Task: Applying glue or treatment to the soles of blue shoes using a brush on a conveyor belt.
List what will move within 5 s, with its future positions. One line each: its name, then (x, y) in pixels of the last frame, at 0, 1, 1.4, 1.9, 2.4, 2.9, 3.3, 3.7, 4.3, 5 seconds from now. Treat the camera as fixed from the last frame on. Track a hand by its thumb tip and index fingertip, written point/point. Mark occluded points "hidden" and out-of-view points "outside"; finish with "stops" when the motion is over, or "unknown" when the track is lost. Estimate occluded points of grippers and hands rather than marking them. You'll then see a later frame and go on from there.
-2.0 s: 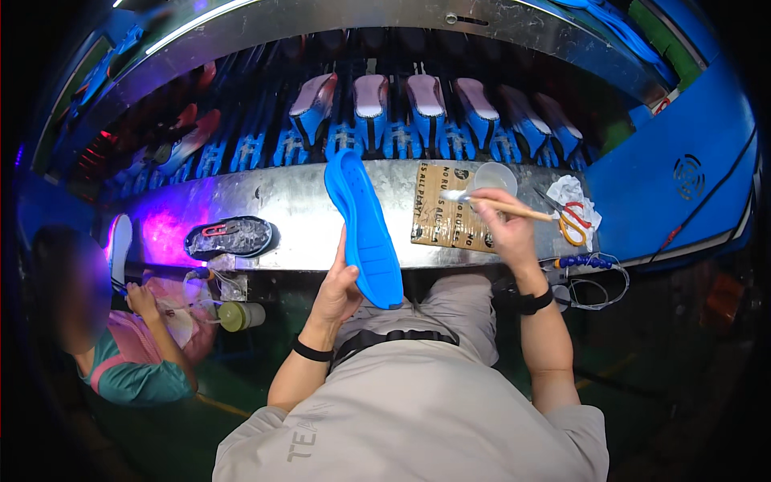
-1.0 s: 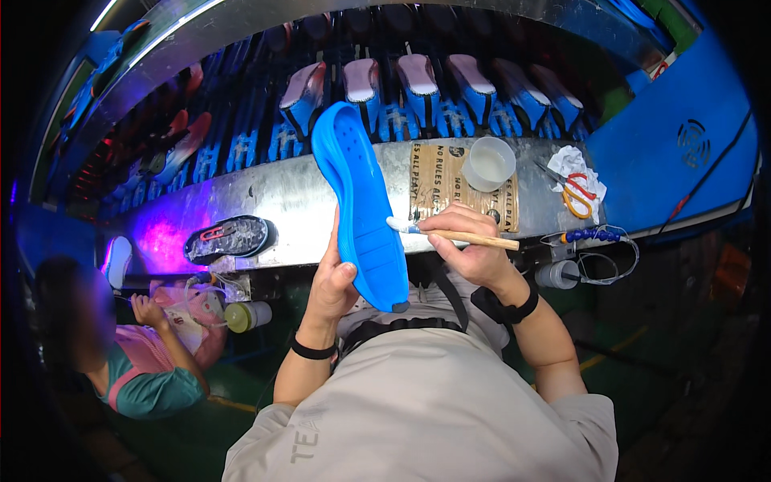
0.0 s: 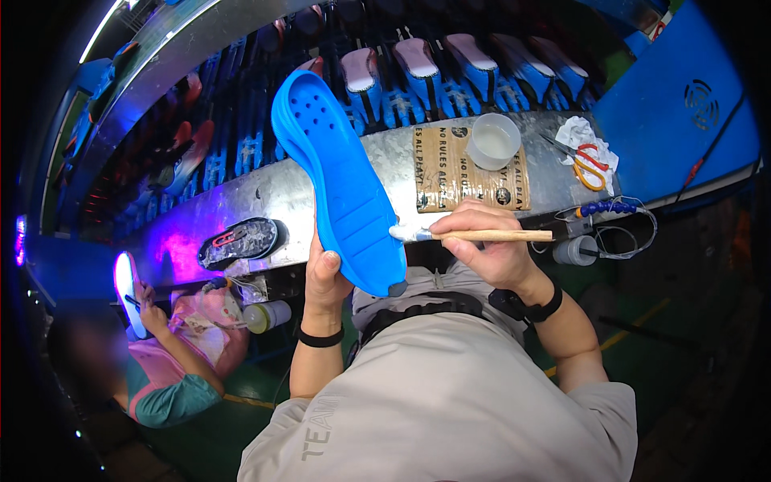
wooden-handled glue brush: (471, 235) (448, 196) (456, 172) (458, 164) (459, 188) (460, 205) (457, 197) (526, 153) (525, 126) (448, 165)
blue shoe sole: (341, 187) (308, 186) (339, 195) (362, 218) (123, 7) (146, 15) (146, 15) hidden hidden hidden
blue shoe sole: hidden hidden hidden (68, 128) (68, 128) (86, 119) (89, 111) (260, 242) (368, 253) (380, 237)
left hand: (335, 255)/(341, 189) (262, 244)/(330, 207) (273, 246)/(365, 211) (313, 268)/(382, 227) (97, 55)/(140, 19) (100, 94)/(106, 101) (71, 154)/(67, 165) (172, 201)/(168, 173) (349, 272)/(365, 226) (360, 264)/(372, 211)
right hand: (451, 242)/(440, 230) (438, 196)/(432, 181) (431, 185)/(434, 159) (429, 177)/(440, 151) (448, 194)/(447, 180) (448, 197)/(444, 184) (448, 192)/(442, 176) (500, 149)/(497, 141) (504, 129)/(505, 130) (425, 172)/(418, 161)

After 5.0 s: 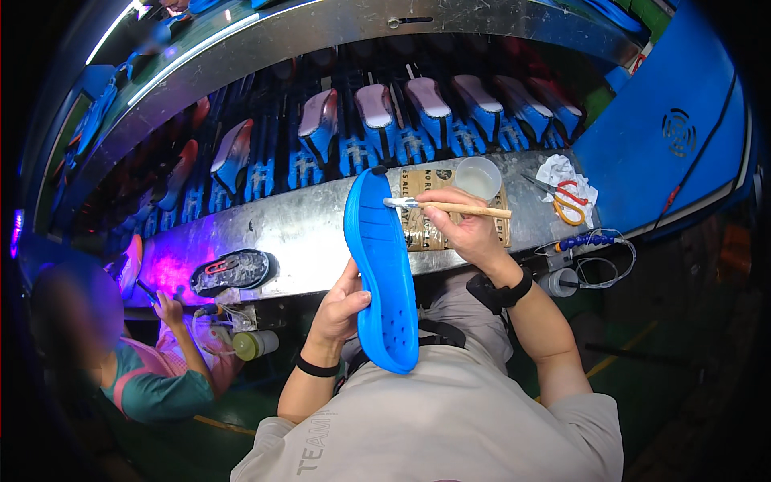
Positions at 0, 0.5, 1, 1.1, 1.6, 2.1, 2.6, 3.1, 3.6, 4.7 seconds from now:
wooden-handled glue brush: (447, 207) (445, 224) (452, 252) (453, 257) (461, 271) (452, 235) (447, 242) (443, 253) (438, 249) (500, 175)
blue shoe sole: (382, 270) (373, 266) (361, 258) (359, 256) (346, 254) (295, 249) (195, 12) stops
blue shoe sole: hidden hidden hidden hidden hidden (71, 131) (71, 131) (129, 65) (142, 60) (308, 249)
left hand: (367, 294)/(375, 246) (359, 290)/(367, 243) (349, 285)/(353, 233) (347, 284)/(351, 232) (329, 272)/(336, 229) (256, 269)/(309, 246) (160, 42)/(201, 36) (145, 71)/(150, 48) (124, 81)/(128, 74) (287, 285)/(329, 253)
right hand: (427, 213)/(420, 202) (425, 230)/(419, 224) (428, 262)/(420, 253) (429, 267)/(421, 259) (438, 281)/(428, 274) (438, 233)/(433, 221) (437, 240)/(431, 228) (430, 248)/(425, 233) (425, 246)/(421, 231) (484, 176)/(484, 175)

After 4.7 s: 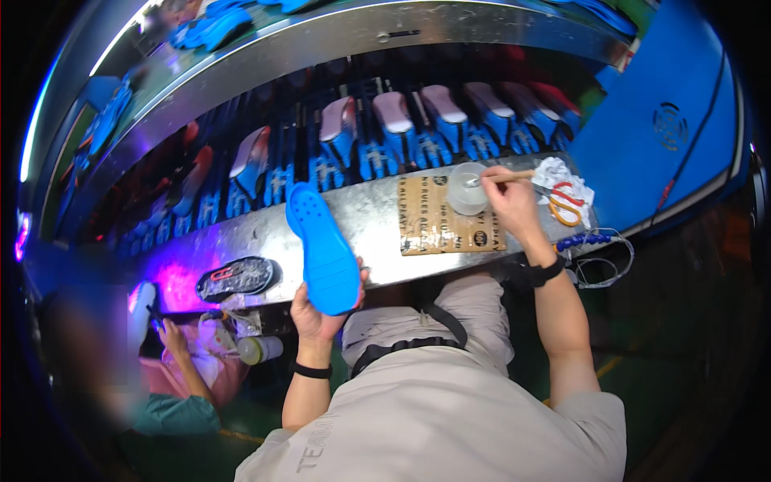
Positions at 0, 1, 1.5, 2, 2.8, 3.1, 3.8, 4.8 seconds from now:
wooden-handled glue brush: (500, 178) (434, 245) (437, 271) (459, 267) (447, 241) (449, 244) (445, 246) (495, 176)
blue shoe sole: (323, 249) (354, 248) (334, 239) (322, 234) (194, 128) (147, 49) (173, 32) hidden
blue shoe sole: hidden hidden hidden hidden (94, 127) (94, 127) (99, 125) (340, 293)
left hand: (302, 283)/(342, 254) (350, 311)/(366, 250) (333, 302)/(343, 245) (326, 302)/(341, 238) (128, 172)/(211, 117) (126, 75)/(146, 76) (97, 149)/(94, 161) (306, 301)/(352, 265)
right hand: (484, 180)/(485, 179) (413, 248)/(407, 241) (414, 279)/(408, 273) (436, 276)/(423, 268) (438, 241)/(431, 231) (437, 242)/(432, 232) (435, 245)/(429, 234) (476, 183)/(478, 182)

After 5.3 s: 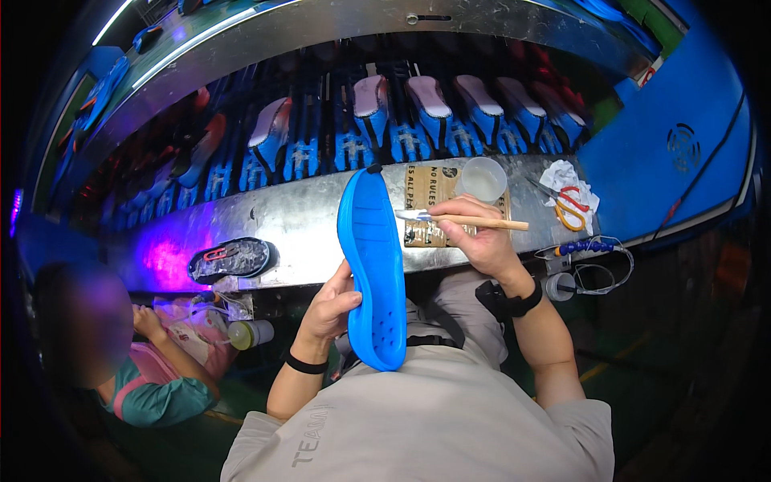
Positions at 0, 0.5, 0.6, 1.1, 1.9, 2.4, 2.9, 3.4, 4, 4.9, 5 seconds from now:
wooden-handled glue brush: (461, 219) (451, 238) (450, 244) (457, 271) (486, 237) (471, 234) (458, 242) (456, 247) (449, 243) (453, 249) (454, 248)
blue shoe sole: (373, 268) (370, 266) (367, 264) (359, 253) (250, 139) (213, 4) stops
blue shoe sole: hidden hidden hidden hidden (124, 38) (124, 38) (152, 17) (172, 4) (150, 26) (161, 24) (161, 24)
left hand: (360, 296)/(371, 252) (355, 295)/(367, 248) (352, 292)/(364, 245) (346, 281)/(358, 235) (211, 169)/(245, 111) (172, 27)/(161, 26) outside outside (150, 25)/(142, 22) (141, 53)/(138, 53) (139, 55)/(136, 58)
right hand: (443, 223)/(438, 212) (431, 244)/(422, 236) (430, 251)/(420, 243) (432, 278)/(425, 272) (471, 237)/(465, 224) (456, 232)/(453, 221) (449, 242)/(444, 231) (447, 245)/(443, 236) (449, 248)/(446, 241) (442, 247)/(438, 236) (442, 247)/(438, 236)

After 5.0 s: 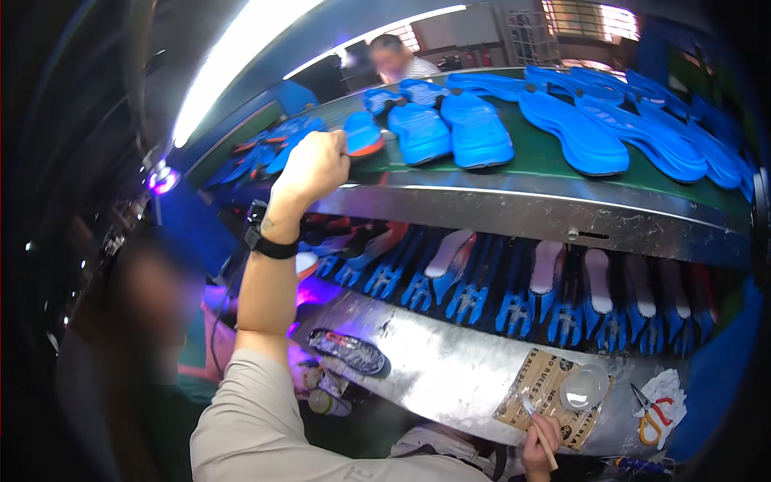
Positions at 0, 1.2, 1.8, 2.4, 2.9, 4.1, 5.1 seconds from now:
wooden-handled glue brush: (540, 434) (548, 423) (606, 384) (516, 426) (489, 441) (510, 455) (524, 425)
blue shoe sole: (363, 133) (427, 424) (427, 428) (437, 413) (432, 410) (409, 379) (347, 110)
left hand: (338, 150)/(334, 149) (406, 413)/(453, 418) (384, 435)/(441, 432) (402, 458)/(443, 405) (393, 455)/(438, 401) (375, 440)/(409, 378) (306, 144)/(308, 141)
right hand: (531, 429)/(534, 419) (538, 418)/(540, 408) (593, 385)/(596, 382) (501, 421)/(502, 411) (473, 435)/(471, 428) (493, 452)/(491, 441) (511, 421)/(512, 414)

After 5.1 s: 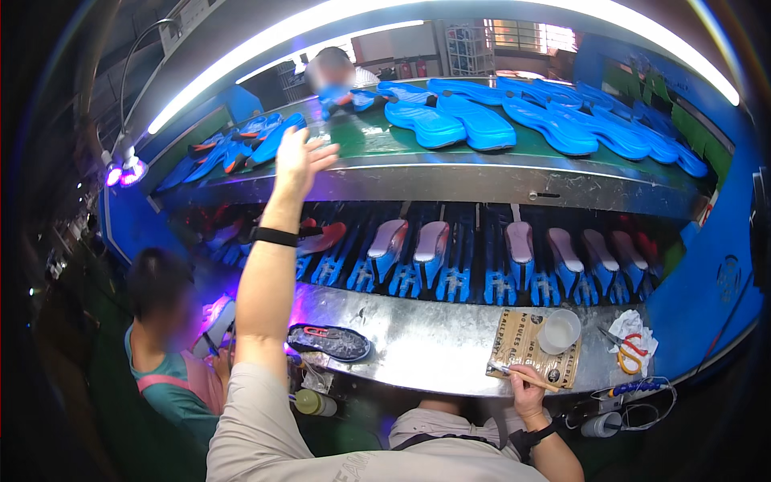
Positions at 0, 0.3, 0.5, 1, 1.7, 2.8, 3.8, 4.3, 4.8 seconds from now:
wooden-handled glue brush: (525, 377) (523, 378) (520, 378) (522, 379) (582, 324) (520, 356) (506, 398) (529, 372) (536, 381)
blue shoe sole: (273, 141) (280, 138) (279, 141) (298, 138) (332, 296) (442, 386) (424, 364) (370, 210) (371, 125)
left hand: (301, 129)/(293, 129) (258, 151)/(254, 155) (261, 157)/(260, 161) (285, 151)/(281, 161) (243, 267)/(235, 255) (428, 399)/(446, 372) (414, 375)/(426, 346) (338, 210)/(368, 190) (256, 145)/(254, 149)
right hand: (513, 377)/(512, 371) (511, 377)/(510, 371) (511, 377)/(509, 371) (508, 376)/(507, 372) (572, 326)/(572, 326) (504, 358)/(503, 348) (488, 403)/(483, 396) (515, 372)/(514, 363) (522, 378)/(520, 371)

